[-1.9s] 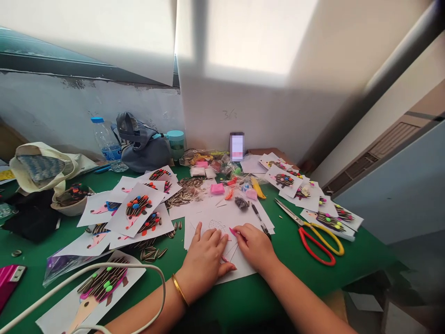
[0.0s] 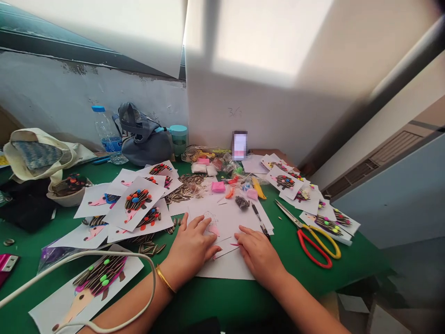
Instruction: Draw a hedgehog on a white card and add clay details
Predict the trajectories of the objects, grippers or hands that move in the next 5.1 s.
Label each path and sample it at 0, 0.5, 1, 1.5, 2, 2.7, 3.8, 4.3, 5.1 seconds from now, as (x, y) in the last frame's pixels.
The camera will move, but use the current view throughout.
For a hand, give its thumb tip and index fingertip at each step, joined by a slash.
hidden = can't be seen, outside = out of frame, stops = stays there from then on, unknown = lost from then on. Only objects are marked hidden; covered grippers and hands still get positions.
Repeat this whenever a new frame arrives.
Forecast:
white card with hedgehog drawing: (216, 235) (208, 229) (217, 233) (218, 235) (217, 241) (222, 238) (223, 238) (223, 237) (223, 234)
pink sculpting tool: (236, 244) (234, 230) (232, 240) (234, 234) (221, 238) (230, 224) (231, 225) (231, 224) hidden
left hand: (217, 247)/(215, 241) (213, 245)/(213, 217) (206, 239)/(214, 219) (205, 230)/(214, 223) (208, 232)/(215, 228) (211, 250)/(219, 243) (206, 231)/(212, 231) (210, 248)/(209, 249) (208, 238)/(212, 239)
right hand: (243, 244)/(235, 242) (240, 232)/(234, 231) (238, 240)/(230, 240) (239, 235)/(232, 235) (232, 238)/(222, 237) (236, 225)/(230, 226) (236, 226)/(230, 226) (236, 225)/(230, 225) (235, 224)/(228, 222)

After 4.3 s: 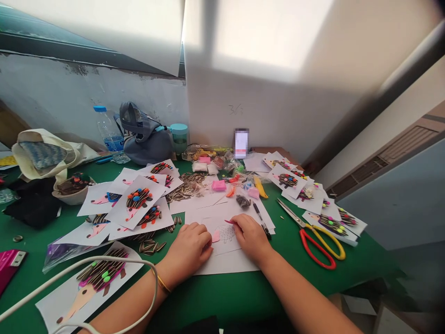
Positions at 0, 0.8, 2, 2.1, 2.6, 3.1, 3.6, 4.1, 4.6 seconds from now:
pink sculpting tool: (231, 223) hidden hidden hidden hidden (225, 237) stops
left hand: (210, 247)/(209, 248) (208, 237)/(212, 238) (216, 239)/(217, 239) (215, 239)/(216, 239) stops
right hand: (237, 224)/(230, 224) (236, 223)/(229, 221) (233, 243)/(222, 238) (232, 244)/(220, 238) (231, 243)/(220, 236) (230, 237)/(220, 232) (231, 239)/(221, 236) (233, 245)/(222, 242) (238, 242)/(228, 238)

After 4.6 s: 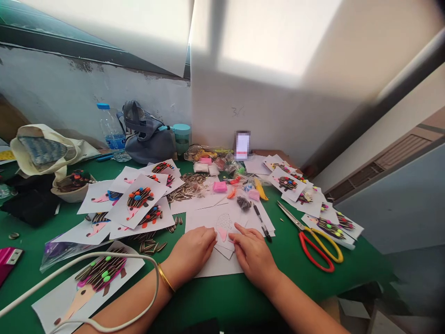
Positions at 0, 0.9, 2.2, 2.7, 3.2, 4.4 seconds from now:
pink sculpting tool: (229, 239) (231, 237) (233, 238) (233, 238) (233, 238) (241, 230)
left hand: (215, 239)/(215, 243) (220, 253)/(222, 257) (221, 252)/(222, 255) (221, 251)/(223, 255) stops
right hand: (239, 243)/(229, 239) (236, 238)/(232, 241) (239, 236)/(236, 240) (240, 239)/(238, 243) (240, 239)/(236, 240) (250, 233)/(239, 228)

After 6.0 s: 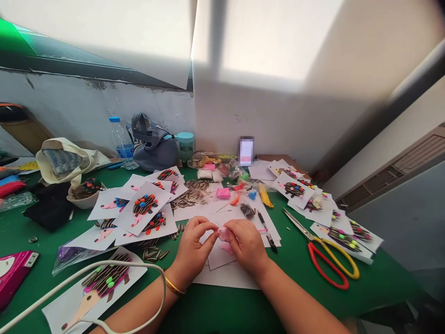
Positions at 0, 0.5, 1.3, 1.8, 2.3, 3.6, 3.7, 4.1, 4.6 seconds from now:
white card with hedgehog drawing: (224, 248) (224, 248) (224, 248) (224, 248) (228, 244) (233, 240) (233, 240) (226, 249) (226, 249)
small bag of light pink clay: (224, 234) (226, 235) (225, 238) (259, 205) (268, 209) stops
small bag of black clay: (247, 211) (247, 211) (247, 211) (247, 211) (247, 211) (247, 211) (250, 211) (246, 216) (232, 229)
left hand: (217, 232)/(219, 229) (223, 245)/(226, 234) (219, 240)/(225, 234) (219, 245)/(220, 224) (218, 261)/(223, 230) (211, 234)/(218, 230) (209, 234)/(219, 229) (215, 234)/(220, 229) (221, 227)/(221, 224)
right hand: (229, 231)/(223, 228) (231, 230)/(226, 233) (227, 234)/(222, 234) (261, 207)/(256, 203) (242, 231)/(230, 226) (260, 217)/(257, 213) (254, 215)/(254, 209) (247, 215)/(245, 214) (230, 230)/(227, 227)

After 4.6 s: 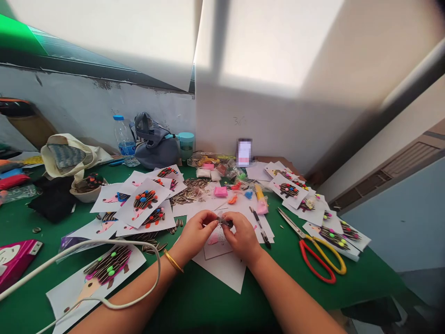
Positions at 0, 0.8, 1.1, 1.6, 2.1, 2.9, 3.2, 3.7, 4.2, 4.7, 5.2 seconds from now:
small bag of black clay: (226, 223) (223, 232) (223, 232) (223, 234) (224, 235) (224, 235) (225, 233) (225, 233) (232, 223) (245, 207) (249, 209)
left hand: (216, 222)/(217, 220) (216, 232)/(220, 231) (214, 230)/(217, 234) (214, 232)/(218, 232) (215, 233)/(214, 237) (217, 235)/(213, 238) (214, 231)/(219, 229) (215, 232)/(218, 233) (212, 226)/(216, 224) (212, 226)/(217, 221) (219, 232)/(215, 241)
right hand: (225, 225)/(223, 222) (224, 236)/(219, 234) (225, 234)/(222, 235) (226, 235)/(222, 236) (227, 237)/(225, 238) (225, 237)/(223, 238) (227, 235)/(225, 236) (227, 235)/(224, 236) (233, 225)/(229, 222) (247, 212)/(241, 199) (215, 237)/(212, 231)

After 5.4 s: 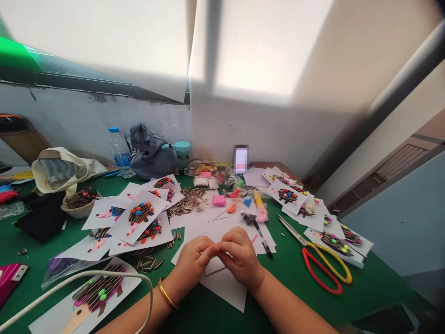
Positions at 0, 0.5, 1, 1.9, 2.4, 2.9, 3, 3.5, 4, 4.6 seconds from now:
tiny piece of black clay: (216, 247) (216, 245) (218, 245) (218, 245) (217, 245) (219, 245) (218, 245) (222, 234) (219, 246) hidden
left hand: (219, 246)/(220, 258) (218, 244)/(217, 253) (219, 245)/(219, 253) (220, 244)/(219, 251) (219, 243)/(219, 252) (220, 244)/(220, 252) (220, 244)/(219, 252) (216, 241)/(220, 240) (218, 244)/(219, 247) (211, 237)/(210, 239)
right hand: (218, 249)/(214, 248) (216, 249)/(213, 245) (218, 249)/(214, 247) (220, 249)/(216, 246) (221, 247)/(215, 245) (218, 249)/(215, 246) (218, 249)/(216, 248) (228, 238)/(220, 234) (221, 245)/(224, 247) (231, 237)/(228, 247)

